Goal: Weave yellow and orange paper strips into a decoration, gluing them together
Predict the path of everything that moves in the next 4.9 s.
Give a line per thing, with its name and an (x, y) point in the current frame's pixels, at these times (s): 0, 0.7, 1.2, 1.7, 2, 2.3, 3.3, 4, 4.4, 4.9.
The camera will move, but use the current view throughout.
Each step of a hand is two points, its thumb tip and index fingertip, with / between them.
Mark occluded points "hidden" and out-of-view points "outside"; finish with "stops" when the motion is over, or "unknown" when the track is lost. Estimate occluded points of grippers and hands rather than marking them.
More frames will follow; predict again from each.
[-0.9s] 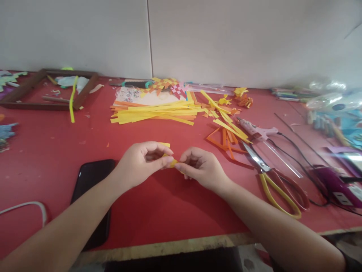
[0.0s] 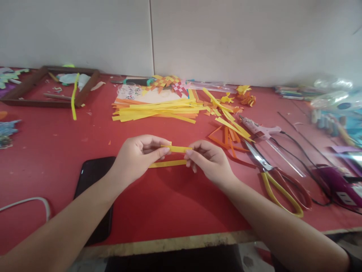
yellow paper strip: (179, 150) (179, 150) (181, 142) (181, 138) stops
yellow paper strip: (169, 163) (169, 163) (169, 163) (169, 163) (172, 166) (180, 146) (184, 164) (184, 166) (185, 167) (180, 160)
left hand: (171, 150)/(168, 146) (171, 148)/(168, 147) (167, 147)/(164, 146) (169, 165)/(163, 165) (169, 164)/(164, 166) (166, 151)/(165, 151) (179, 176)/(184, 152) (181, 180)/(185, 151) (183, 172)/(188, 153) (177, 163)/(181, 151)
right hand: (185, 150)/(188, 155) (189, 149)/(193, 154) (192, 142)/(195, 150) (187, 149)/(192, 146) (179, 166)/(183, 167) (198, 144)/(203, 149) (183, 166)/(183, 164) (182, 166)/(187, 166) (182, 169)/(188, 166) (188, 156)/(187, 152)

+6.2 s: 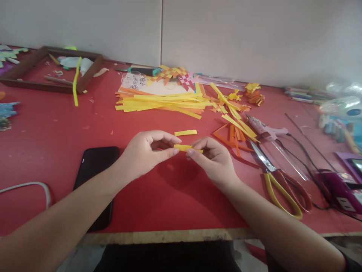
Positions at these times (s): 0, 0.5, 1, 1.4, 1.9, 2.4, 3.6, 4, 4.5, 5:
yellow paper strip: (186, 149) (187, 149) (186, 145) (185, 144) (183, 143) (183, 145) (185, 171) (170, 160) (179, 167) (186, 168)
left hand: (181, 151)/(179, 145) (180, 148)/(178, 144) (179, 145)/(176, 140) (177, 144)/(174, 141) (174, 141)/(172, 138) (174, 149)/(177, 143) (182, 172)/(180, 177) (180, 151)/(176, 158) (187, 162)/(183, 168) (183, 168)/(181, 173)
right hand: (188, 150)/(197, 154) (187, 150)/(196, 152) (194, 144)/(200, 144) (196, 143)/(201, 143) (195, 144)/(200, 141) (195, 144)/(204, 139) (187, 170)/(191, 172) (189, 166)/(193, 170) (190, 160)/(192, 161) (186, 165)/(191, 166)

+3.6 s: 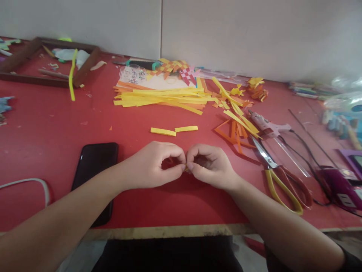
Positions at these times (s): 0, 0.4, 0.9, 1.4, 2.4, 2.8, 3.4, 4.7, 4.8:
yellow paper strip: (187, 128) (187, 128) (187, 128) (187, 128) (187, 128) (187, 128) (187, 128) (186, 160) (186, 160)
yellow paper strip: (186, 168) (170, 157) (180, 163) (187, 165) (174, 158) (185, 152) (175, 161) (173, 165) (174, 165)
left hand: (183, 168)/(181, 173) (181, 147)/(177, 154) (188, 158)/(183, 165) (184, 165)/(182, 169) (183, 149)/(179, 155) (184, 147)/(178, 147) (175, 152)/(174, 146) (171, 156)/(167, 155) (171, 157)/(167, 156)
right hand: (188, 167)/(192, 168) (189, 162)/(194, 166) (191, 156)/(193, 157) (187, 161)/(191, 162) (190, 153)/(194, 155) (182, 152)/(184, 159) (193, 137)/(190, 124) (189, 149)/(186, 143) (189, 151)/(186, 146)

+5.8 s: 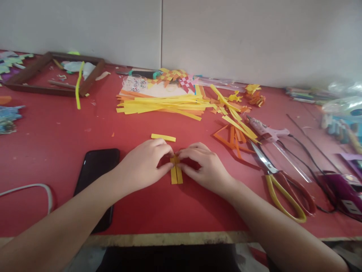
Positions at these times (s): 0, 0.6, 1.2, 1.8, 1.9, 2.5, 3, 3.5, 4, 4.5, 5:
yellow paper strip: (179, 171) (181, 169) (181, 169) (181, 169) (181, 169) (181, 169) (181, 169) (181, 169) (181, 169) (180, 165) (179, 156)
yellow paper strip: (163, 138) (166, 136) (188, 156) (187, 168) (188, 168) (185, 172) stops
left hand: (170, 160)/(169, 159) (159, 138)/(160, 134) (180, 154)/(177, 153) (172, 159)/(168, 160) (173, 161)/(169, 161) (172, 163)/(169, 162) (173, 163)/(169, 168) (176, 164)/(174, 167) (175, 165)/(171, 170) (175, 165)/(171, 172) (171, 168)/(168, 174)
right hand: (182, 163)/(179, 160) (190, 151)/(188, 147) (197, 143)/(197, 142) (189, 154)/(186, 154) (189, 157)/(186, 157) (186, 161)/(181, 164) (186, 161)/(181, 164) (185, 160)/(181, 164) (190, 160)/(183, 160) (194, 162)/(181, 162) (194, 161)/(177, 155)

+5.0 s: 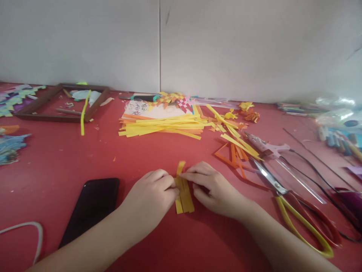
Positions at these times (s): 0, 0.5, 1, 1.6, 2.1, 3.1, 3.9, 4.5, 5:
orange paper strip: (218, 155) (218, 155) (218, 155) (218, 155) (218, 155) (204, 162) (176, 179) (178, 177) (176, 181)
left hand: (174, 193)/(171, 200) (176, 191)/(172, 200) (177, 191)/(173, 200) (175, 191)/(172, 199) (174, 191)/(172, 198) (181, 188)/(182, 183) (174, 180)/(170, 166) (165, 177)/(167, 172) (161, 179)/(164, 175)
right hand: (197, 185)/(179, 179) (185, 184)/(177, 180) (190, 181)/(182, 179) (188, 182)/(181, 185) (188, 183)/(180, 184) (206, 172)/(207, 175) (198, 183)/(185, 179) (192, 172)/(196, 171) (190, 176)/(193, 171)

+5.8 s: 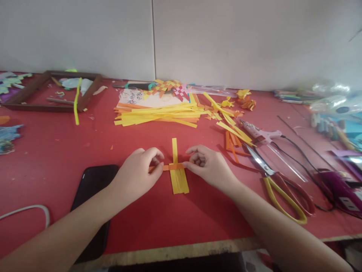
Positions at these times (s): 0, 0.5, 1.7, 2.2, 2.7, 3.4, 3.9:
orange paper strip: (173, 167) (173, 166) (172, 166) (172, 165) (173, 163) (184, 159) (183, 170)
left hand: (159, 164)/(160, 162) (159, 163)/(160, 162) (160, 162)/(160, 161) (159, 161)/(159, 157) (160, 158)/(160, 159) (166, 152)/(170, 152) (172, 157)/(167, 166)
right hand: (185, 163)/(188, 157) (184, 162)/(188, 156) (184, 162)/(187, 155) (185, 161)/(187, 153) (188, 158)/(190, 153) (194, 158)/(197, 153) (191, 163)/(193, 160)

